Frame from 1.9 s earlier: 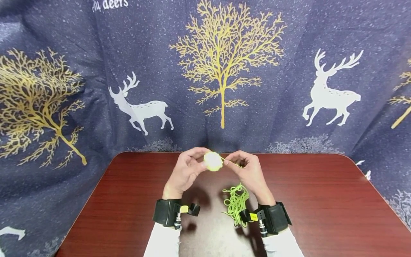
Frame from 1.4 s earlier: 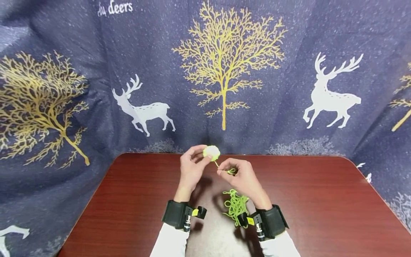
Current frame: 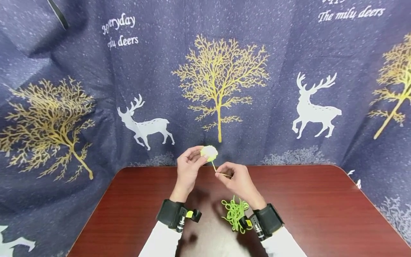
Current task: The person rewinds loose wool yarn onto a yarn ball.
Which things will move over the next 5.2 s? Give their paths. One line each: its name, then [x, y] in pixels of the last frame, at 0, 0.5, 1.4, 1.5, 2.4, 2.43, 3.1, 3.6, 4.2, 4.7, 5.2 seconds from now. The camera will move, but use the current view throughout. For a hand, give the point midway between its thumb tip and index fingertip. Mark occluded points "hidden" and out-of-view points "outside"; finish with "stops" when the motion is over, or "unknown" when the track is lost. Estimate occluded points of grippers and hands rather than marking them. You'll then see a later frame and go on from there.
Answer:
light green yarn ball: [209, 153] [210, 168] [207, 166] [203, 162] [213, 174] [214, 175] [218, 182] [209, 162] [220, 182] [222, 176] [218, 170]
left hand: [205, 152] [210, 167] [202, 166] [198, 161] [213, 172] [214, 174] [215, 181] [206, 162] [218, 180] [218, 175] [215, 169]
right hand: [216, 175] [220, 174] [220, 173] [219, 175] [219, 180] [219, 179] [223, 173] [214, 185] [225, 172] [225, 172] [220, 180]

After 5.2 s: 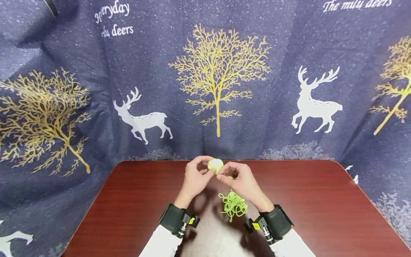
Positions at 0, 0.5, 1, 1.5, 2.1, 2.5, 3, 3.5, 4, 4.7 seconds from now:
light green yarn ball: [216, 166] [225, 179] [215, 162] [224, 185] [220, 168] [213, 159] [220, 178] [223, 180] [220, 168] [216, 168]
left hand: [213, 165] [221, 176] [212, 162] [222, 183] [216, 168] [209, 159] [217, 176] [220, 179] [215, 167] [214, 167]
right hand: [218, 176] [224, 164] [217, 177] [224, 168] [224, 173] [221, 179] [224, 171] [225, 170] [222, 177] [223, 174]

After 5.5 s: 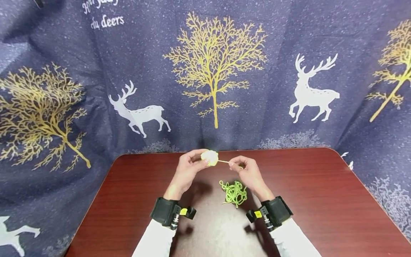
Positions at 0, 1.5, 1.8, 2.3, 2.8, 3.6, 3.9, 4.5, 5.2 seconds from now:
light green yarn ball: [210, 158] [205, 156] [198, 152] [199, 151] [200, 153] [204, 167] [197, 169] [203, 167] [214, 172]
left hand: [208, 157] [203, 153] [196, 149] [197, 149] [198, 151] [204, 165] [197, 165] [202, 164] [213, 171]
right hand: [229, 165] [219, 177] [219, 179] [217, 184] [224, 177] [247, 164] [254, 166] [230, 166] [220, 167]

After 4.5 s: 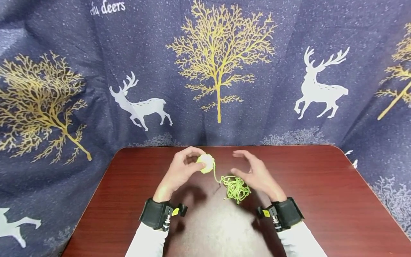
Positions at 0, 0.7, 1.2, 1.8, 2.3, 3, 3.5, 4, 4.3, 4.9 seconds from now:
light green yarn ball: [205, 163] [217, 168] [212, 155] [210, 152] [209, 150] [209, 151] [211, 156] [214, 162] [215, 167] [218, 174]
loose tangle of green yarn: [236, 189] [236, 189] [233, 192] [231, 194] [231, 196] [231, 193] [232, 193] [233, 191] [234, 190] [237, 189]
left hand: [205, 160] [216, 167] [208, 154] [207, 149] [207, 148] [208, 149] [212, 154] [214, 161] [216, 164] [219, 173]
right hand: [233, 162] [223, 163] [215, 166] [215, 168] [213, 169] [218, 170] [219, 171] [220, 170] [222, 170] [228, 164]

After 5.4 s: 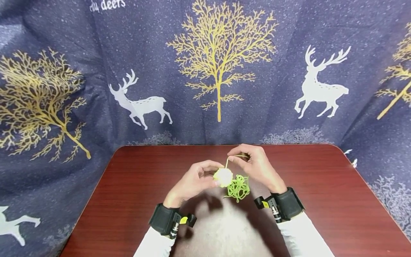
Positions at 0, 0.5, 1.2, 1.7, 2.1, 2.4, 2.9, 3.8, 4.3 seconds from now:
light green yarn ball: [223, 177] [221, 169] [212, 153] [212, 160] [218, 171] [222, 178] [224, 178] [212, 158] [214, 165]
left hand: [222, 176] [219, 167] [210, 150] [216, 161] [221, 171] [223, 179] [222, 178] [211, 157] [215, 164]
right hand: [228, 158] [224, 162] [217, 171] [223, 171] [235, 159] [238, 152] [231, 154] [219, 177] [221, 173]

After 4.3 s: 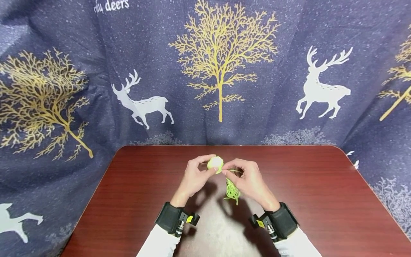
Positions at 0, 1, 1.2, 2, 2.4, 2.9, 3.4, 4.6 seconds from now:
light green yarn ball: [216, 164] [221, 168] [218, 163] [210, 154] [213, 160] [220, 173] [227, 183] [214, 165]
loose tangle of green yarn: [232, 191] [241, 188] [241, 190] [240, 198] [240, 196] [242, 187] [244, 187] [236, 179]
left hand: [217, 163] [218, 167] [214, 160] [210, 154] [213, 159] [221, 172] [224, 182] [214, 164]
right hand: [222, 172] [225, 163] [223, 166] [219, 176] [222, 174] [232, 155] [227, 155] [219, 179]

